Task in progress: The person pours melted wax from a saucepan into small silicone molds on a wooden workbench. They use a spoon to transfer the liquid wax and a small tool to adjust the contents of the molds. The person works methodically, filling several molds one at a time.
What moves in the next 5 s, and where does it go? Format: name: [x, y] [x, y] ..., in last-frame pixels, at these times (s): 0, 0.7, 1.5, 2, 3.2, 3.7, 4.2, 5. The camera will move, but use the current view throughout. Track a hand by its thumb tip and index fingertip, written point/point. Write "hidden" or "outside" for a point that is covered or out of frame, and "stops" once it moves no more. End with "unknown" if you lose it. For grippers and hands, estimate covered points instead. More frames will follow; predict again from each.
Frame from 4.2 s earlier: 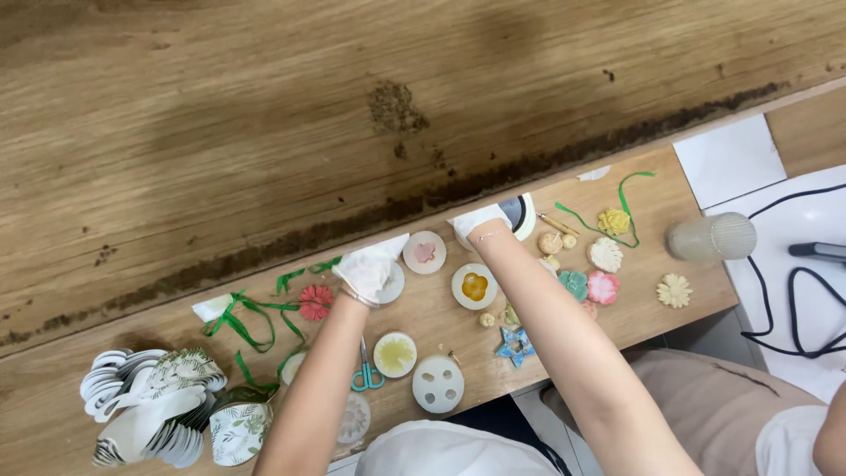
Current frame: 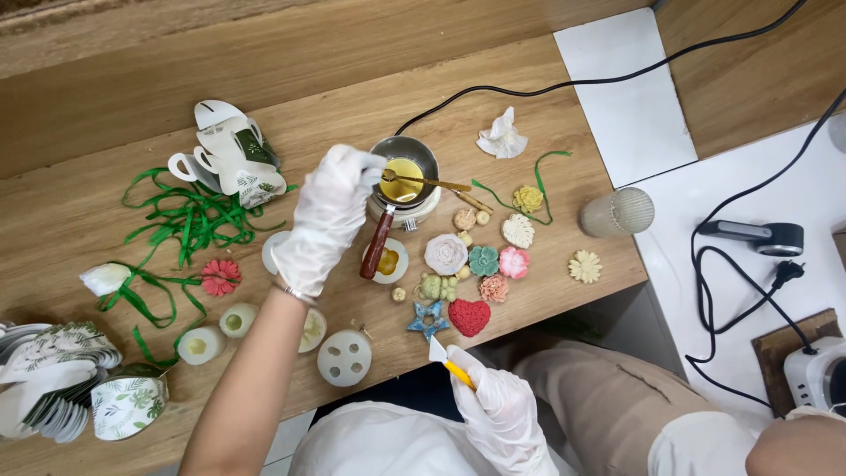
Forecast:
yellow-handled tool with white blade: [452, 366] [461, 359] [549, 344] [522, 347] [488, 336] [424, 204] [427, 171] [423, 175]
left hand: [374, 173]/[377, 166] [389, 261]/[353, 207] [375, 234]/[368, 237] [378, 240]/[370, 250] [370, 251]/[368, 248] [385, 191]/[396, 178] [391, 173]/[394, 156] [356, 143]/[406, 164]
right hand: [455, 430]/[452, 403] [465, 372]/[463, 346] [526, 364]/[532, 340] [503, 370]/[513, 338] [479, 364]/[493, 331] [440, 240]/[443, 203] [440, 201]/[445, 170] [436, 209]/[439, 175]

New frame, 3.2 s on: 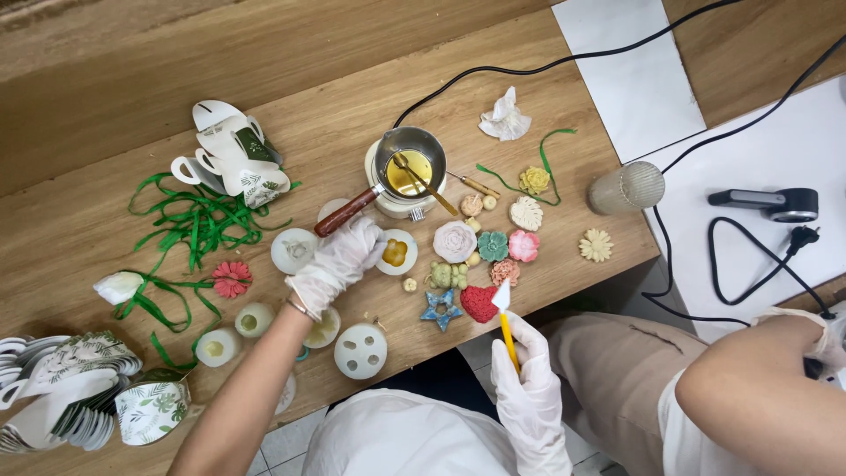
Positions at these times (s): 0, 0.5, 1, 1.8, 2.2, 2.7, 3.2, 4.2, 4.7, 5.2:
yellow-handled tool with white blade: [505, 321] [432, 194] [432, 160] [428, 165] [442, 163] [700, 260] [488, 378] [721, 341] [528, 322] [536, 328]
left hand: [380, 245]/[377, 242] [391, 184]/[401, 170] [395, 165]/[397, 147] [358, 138]/[410, 154] [357, 219]/[354, 197] [355, 282]/[346, 268] [356, 251]/[352, 245] [350, 251]/[349, 246] [350, 195]/[348, 198] [377, 162]/[373, 151]
right hand: [497, 349]/[509, 316] [450, 230]/[451, 192] [447, 190]/[451, 158] [444, 198]/[444, 163] [457, 193]/[459, 167] [651, 247]/[600, 241] [487, 405]/[482, 396] [641, 342]/[600, 324] [515, 350]/[500, 353] [524, 356]/[511, 354]

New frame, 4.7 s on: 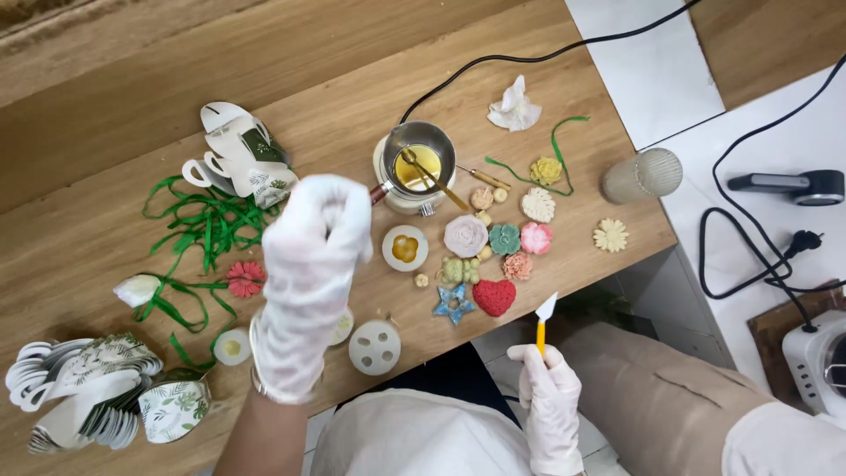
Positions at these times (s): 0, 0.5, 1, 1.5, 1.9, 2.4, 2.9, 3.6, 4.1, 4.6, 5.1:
yellow-handled tool with white blade: [542, 327] [550, 333] [525, 347] [530, 340] [532, 336] [540, 354] [526, 339] [538, 340] [542, 342] [538, 336] [534, 333]
left hand: [368, 206]/[365, 208] [392, 172]/[387, 161] [375, 243]/[365, 245] [387, 223]/[375, 193] [384, 222]/[373, 188] [376, 226]/[359, 200] [386, 241]/[379, 244] [393, 222]/[376, 202] [378, 229]/[359, 214] [395, 263]/[385, 264] [401, 159]/[394, 151]
right hand: [530, 355]/[515, 358] [539, 362]/[525, 359] [516, 376]/[508, 373] [519, 367]/[511, 365] [521, 366]/[512, 365] [528, 381]/[521, 378] [517, 365]/[508, 363] [528, 367]/[519, 362] [531, 365]/[520, 364] [527, 361]/[518, 360] [526, 360]/[518, 359]

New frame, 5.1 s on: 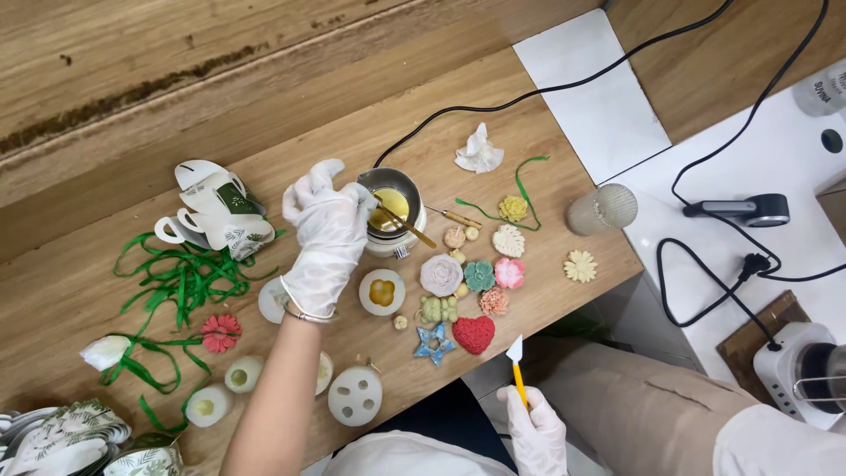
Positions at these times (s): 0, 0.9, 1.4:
yellow-handled tool with white blade: [517, 368] [502, 367] [474, 338]
left hand: [371, 207]/[364, 199] [335, 336]/[331, 311] [367, 357]/[336, 302]
right hand: [511, 396]/[503, 395] [492, 400]/[486, 392] [484, 380]/[474, 370]

